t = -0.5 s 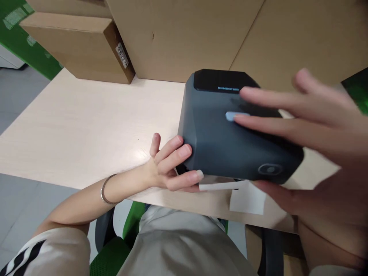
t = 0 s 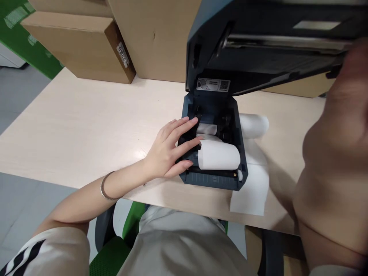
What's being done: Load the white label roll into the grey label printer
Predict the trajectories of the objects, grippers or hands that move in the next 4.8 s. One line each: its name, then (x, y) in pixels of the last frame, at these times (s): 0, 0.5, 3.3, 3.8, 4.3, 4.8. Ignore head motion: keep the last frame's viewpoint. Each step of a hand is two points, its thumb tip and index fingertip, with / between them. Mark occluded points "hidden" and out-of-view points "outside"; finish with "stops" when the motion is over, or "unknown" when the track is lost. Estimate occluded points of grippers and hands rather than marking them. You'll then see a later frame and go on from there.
grey label printer lid: (237, 78) (241, 37) (228, 43) stops
large white label roll: (254, 126) (254, 126) (254, 126) (240, 124) (226, 123) (212, 122)
small white paper roll: (207, 129) (207, 129) (279, 131) (267, 129) stops
left hand: (190, 168)/(203, 139) (188, 157)/(199, 137) (191, 148)/(184, 143) (190, 148)/(185, 143) stops

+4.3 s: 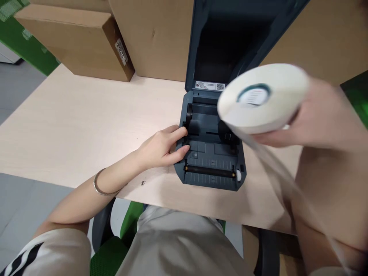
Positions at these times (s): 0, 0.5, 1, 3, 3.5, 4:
grey label printer lid: (230, 38) (230, 38) (230, 38) hidden (255, 36) (225, 130)
large white label roll: (226, 123) (211, 121) (207, 122) (210, 122) stops
left hand: (188, 146)/(182, 142) (187, 146)/(184, 142) (188, 146)/(183, 143) (198, 180)/(206, 188) (193, 203)/(197, 229) (199, 176)/(210, 171)

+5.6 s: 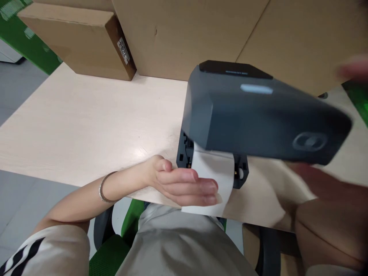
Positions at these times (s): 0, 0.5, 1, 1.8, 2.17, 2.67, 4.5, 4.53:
grey label printer lid: hidden (258, 38) (232, 43) stops
large white label roll: (212, 120) (212, 120) (212, 120) (210, 120) (214, 110) (271, 103) (247, 120) (247, 120)

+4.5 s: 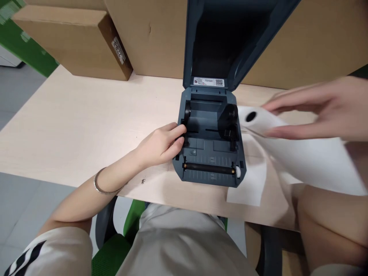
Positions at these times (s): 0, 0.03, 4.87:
grey label printer lid: (225, 38) (225, 38) (218, 131)

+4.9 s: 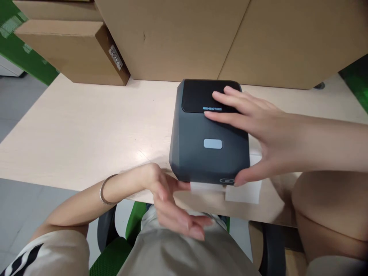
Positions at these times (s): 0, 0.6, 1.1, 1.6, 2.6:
grey label printer lid: (210, 130) (210, 132) (220, 88) (232, 36) (215, 44)
small white paper roll: hidden hidden (206, 149) (206, 149) (205, 128)
right hand: (229, 175)/(207, 110) (211, 177)/(205, 119) unknown

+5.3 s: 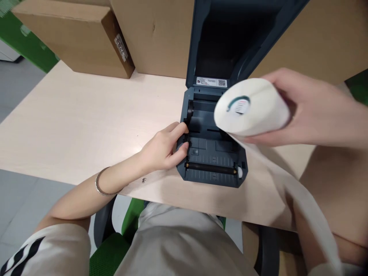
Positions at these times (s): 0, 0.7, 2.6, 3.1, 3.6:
grey label printer lid: (231, 38) (231, 38) (232, 40) (273, 86) (225, 129)
large white label roll: (252, 107) (208, 117) (212, 120) (212, 120) hidden
left hand: (187, 144)/(188, 138) (187, 144)/(187, 140) (193, 215)/(185, 204) (200, 207)/(199, 198) unknown
right hand: (240, 140)/(245, 95) (202, 127)/(202, 103) (353, 33)/(268, 13) (317, 36)/(246, 42) (245, 148)/(229, 80)

